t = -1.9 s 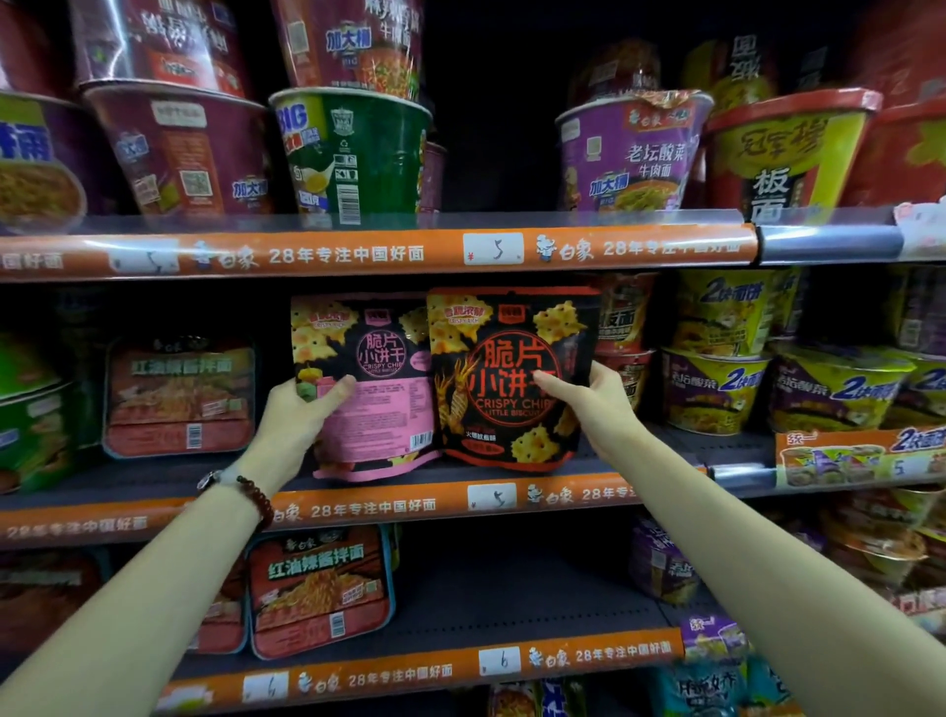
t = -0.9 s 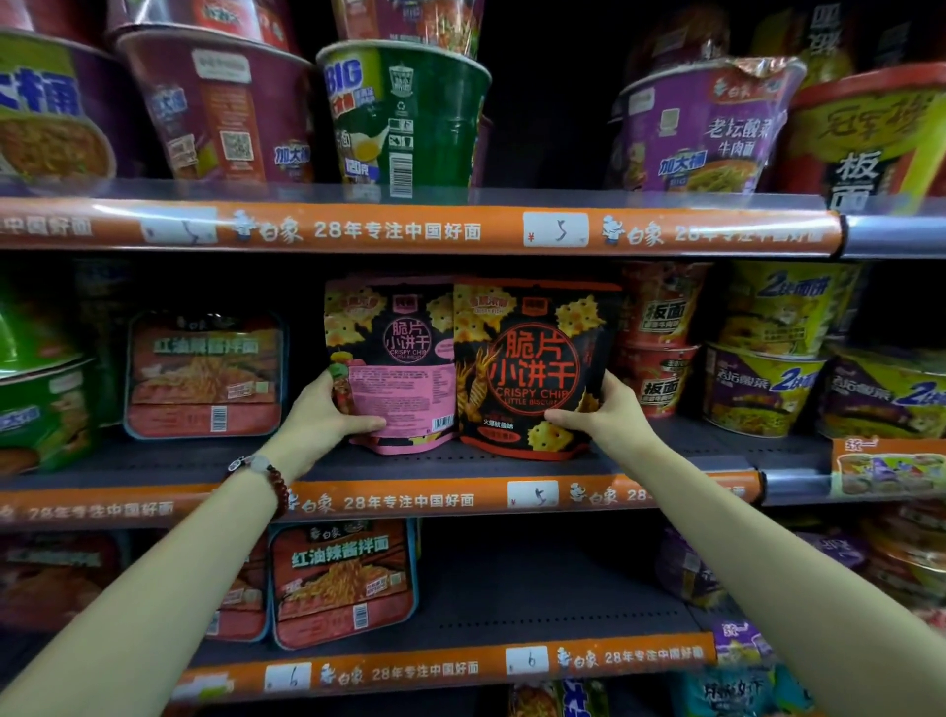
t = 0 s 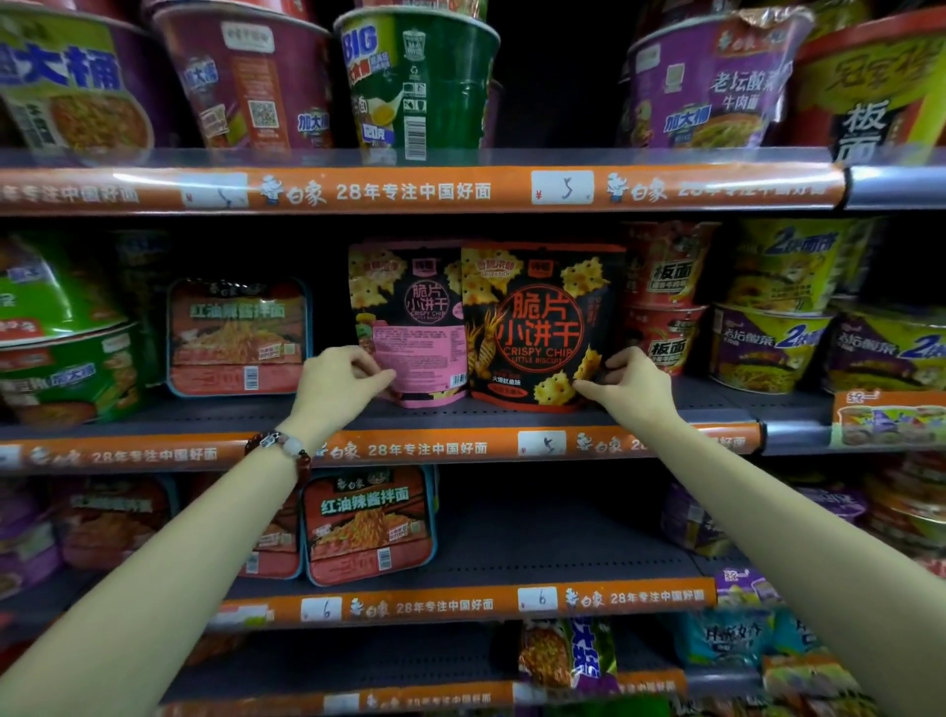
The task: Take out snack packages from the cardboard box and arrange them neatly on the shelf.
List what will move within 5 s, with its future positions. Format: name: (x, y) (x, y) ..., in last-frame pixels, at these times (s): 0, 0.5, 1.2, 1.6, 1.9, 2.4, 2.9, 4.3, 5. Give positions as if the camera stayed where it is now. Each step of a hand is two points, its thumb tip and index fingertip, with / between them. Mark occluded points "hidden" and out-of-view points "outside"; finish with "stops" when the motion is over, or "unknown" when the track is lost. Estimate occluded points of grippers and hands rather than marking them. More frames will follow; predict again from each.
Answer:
left hand: (395, 367)/(381, 374) (603, 413)/(593, 407) outside outside outside outside outside outside outside
right hand: (573, 377)/(606, 365) (645, 418)/(652, 403) outside outside outside outside outside outside outside

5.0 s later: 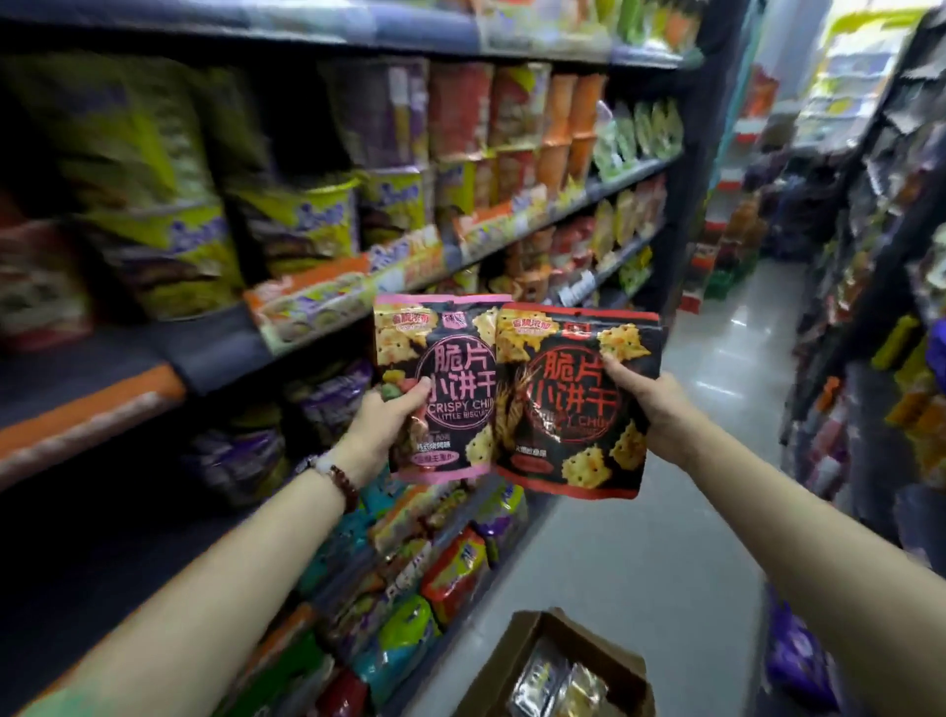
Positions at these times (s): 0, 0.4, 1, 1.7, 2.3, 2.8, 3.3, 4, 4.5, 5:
pink and black biscuit pouch: (440, 387) (190, 350) outside outside outside outside outside outside outside hidden
orange and black biscuit pouch: (575, 401) (379, 339) outside outside outside outside outside outside outside hidden
left hand: (434, 385)/(439, 391) (142, 348)/(156, 357) unknown
right hand: (597, 358)/(592, 362) (404, 274)/(400, 282) outside outside outside outside outside outside (330, 432)/(347, 409) (606, 513)/(621, 501)

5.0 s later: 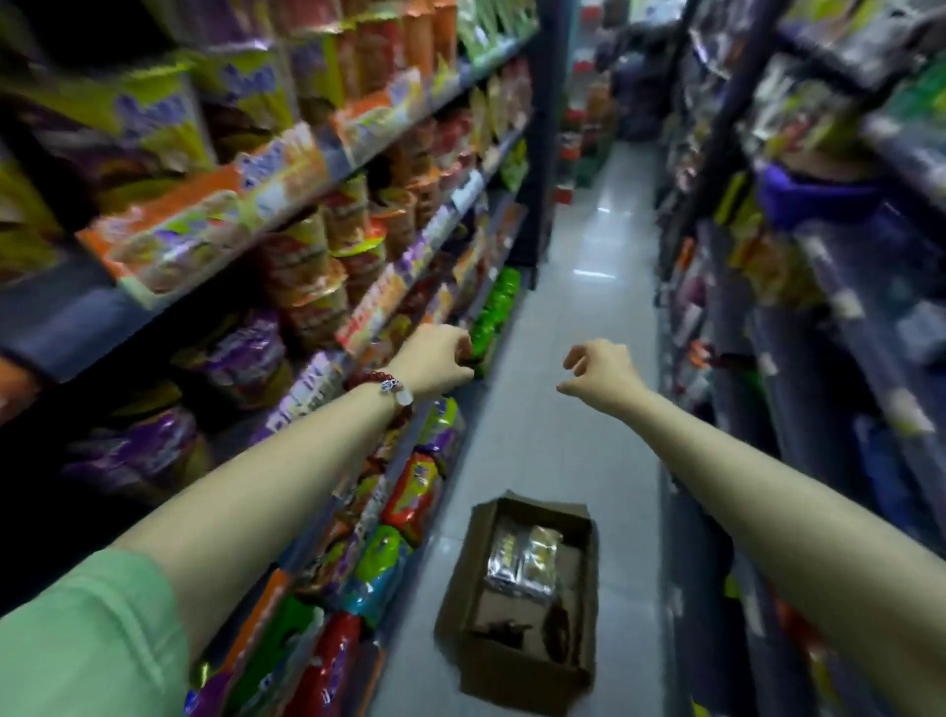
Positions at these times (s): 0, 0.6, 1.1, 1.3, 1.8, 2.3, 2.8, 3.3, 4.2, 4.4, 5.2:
pink and black biscuit pouch: (504, 633) (504, 633) (504, 633) (507, 630) (502, 625) (503, 618) (501, 619) (509, 579) (418, 328) (366, 298) outside
orange and black biscuit pouch: (557, 631) (557, 631) (557, 631) (550, 625) (556, 620) (562, 618) (559, 617) (561, 570) (569, 330) (540, 266) (72, 260)
left hand: (458, 386)/(453, 377) (538, 527)/(533, 515) (502, 611)/(497, 594) (502, 633)/(503, 606) (498, 611)/(500, 606) (496, 597)/(498, 586) (494, 589)/(491, 582) (499, 548)/(496, 544) (416, 275)/(416, 281) (357, 215)/(352, 230) unknown
right hand: (557, 387)/(566, 373) (614, 536)/(625, 529) (559, 612)/(571, 600) (549, 618)/(569, 598) (557, 620)/(563, 593) (569, 612)/(578, 597) (569, 620)/(571, 596) (573, 564)/(574, 555) (594, 295)/(600, 277) (569, 208)/(579, 200) (0, 89)/(40, 77)

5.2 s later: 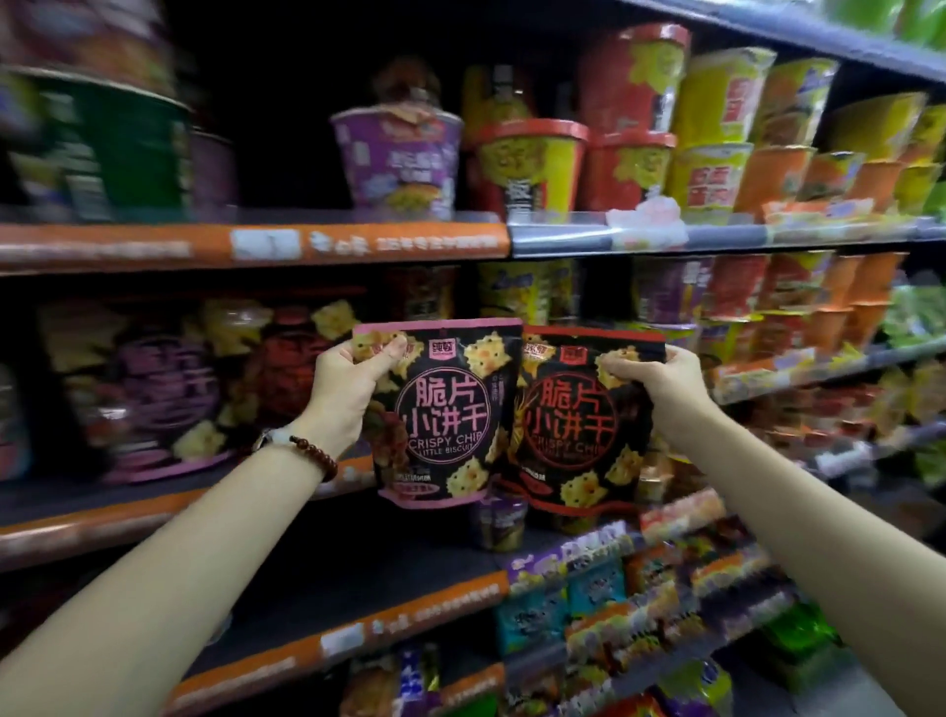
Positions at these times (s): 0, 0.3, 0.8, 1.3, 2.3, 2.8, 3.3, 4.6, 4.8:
pink and black biscuit pouch: (438, 412) (271, 421) (118, 391) (142, 401) (125, 387) (140, 387) (154, 387) (180, 390) (175, 390)
orange and black biscuit pouch: (579, 420) (428, 412) (309, 368) (310, 378) (296, 373) (300, 370) (298, 369) (312, 371) (310, 371)
left hand: (407, 339)/(404, 347) (211, 343)/(209, 347) (11, 313)/outside (79, 362)/(46, 348) (101, 380)/(77, 389) unknown
right hand: (593, 360)/(603, 356) (441, 355)/(449, 348) (325, 305)/(335, 297) (317, 347)/(334, 330) (302, 412)/(322, 380) (295, 419)/(314, 380) (293, 431)/(318, 387) (297, 431)/(340, 387) (300, 427)/(355, 393)

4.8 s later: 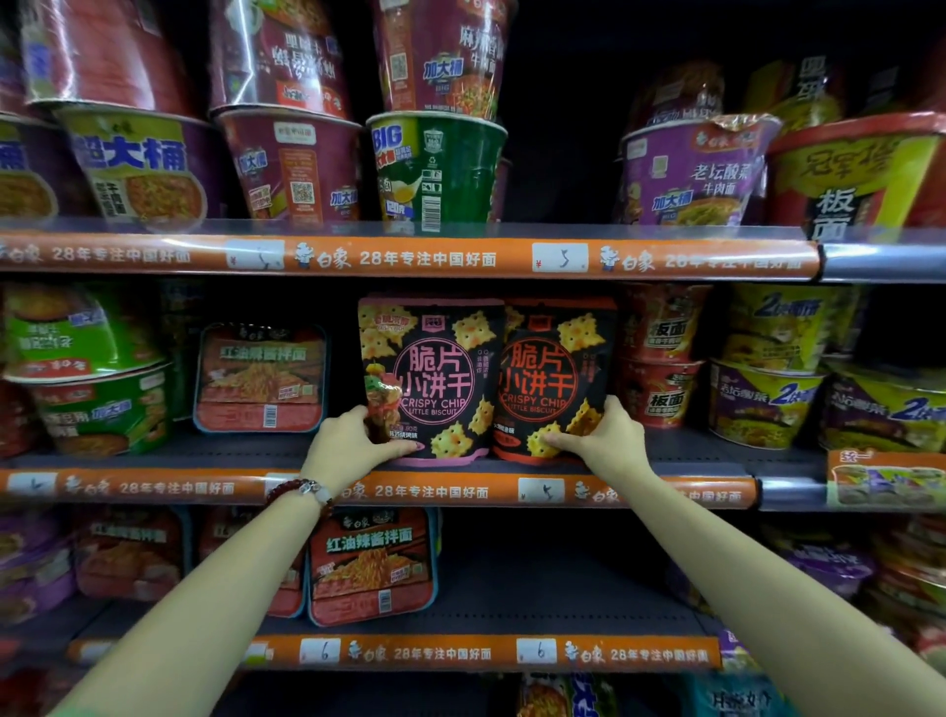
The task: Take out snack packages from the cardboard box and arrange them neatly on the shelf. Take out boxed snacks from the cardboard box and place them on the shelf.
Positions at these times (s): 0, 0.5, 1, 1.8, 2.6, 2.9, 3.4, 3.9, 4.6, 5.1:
left hand: (419, 444)/(376, 435) (485, 441)/(462, 418) (814, 541)/(795, 528) outside outside outside outside outside outside outside
right hand: (542, 434)/(589, 409) (578, 445)/(592, 421) (842, 573)/(837, 553) outside outside outside outside outside outside outside

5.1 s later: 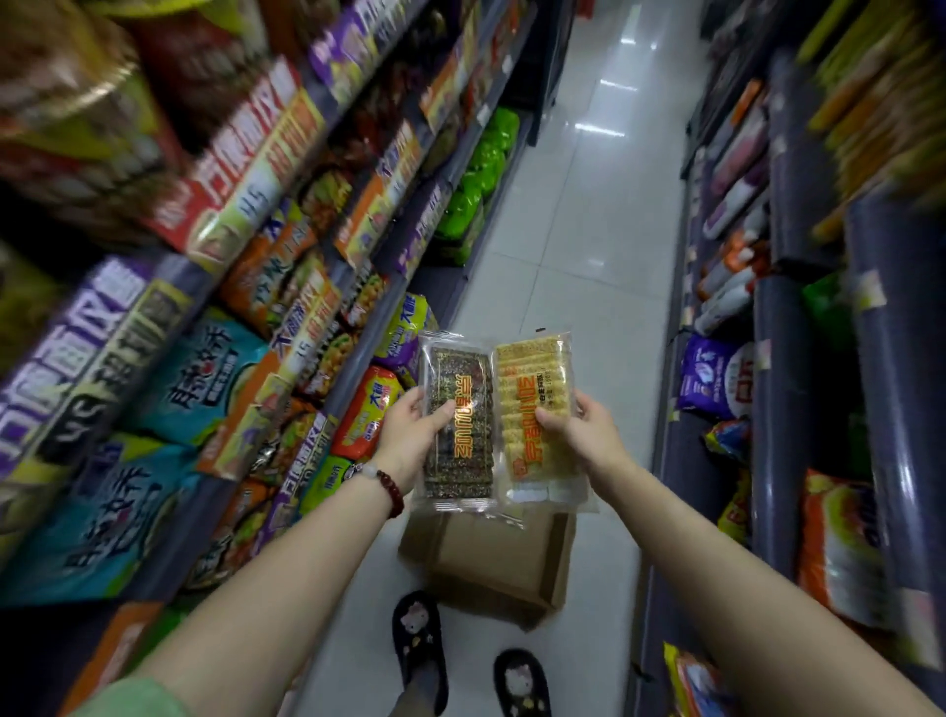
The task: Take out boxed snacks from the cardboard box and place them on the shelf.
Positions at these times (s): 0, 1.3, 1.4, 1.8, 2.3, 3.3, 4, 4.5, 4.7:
clear pack of yellow snacks: (537, 418) outside hidden hidden hidden hidden hidden hidden hidden
left hand: (458, 400)/(433, 383) outside unknown
right hand: (535, 414)/(539, 400) outside outside unknown

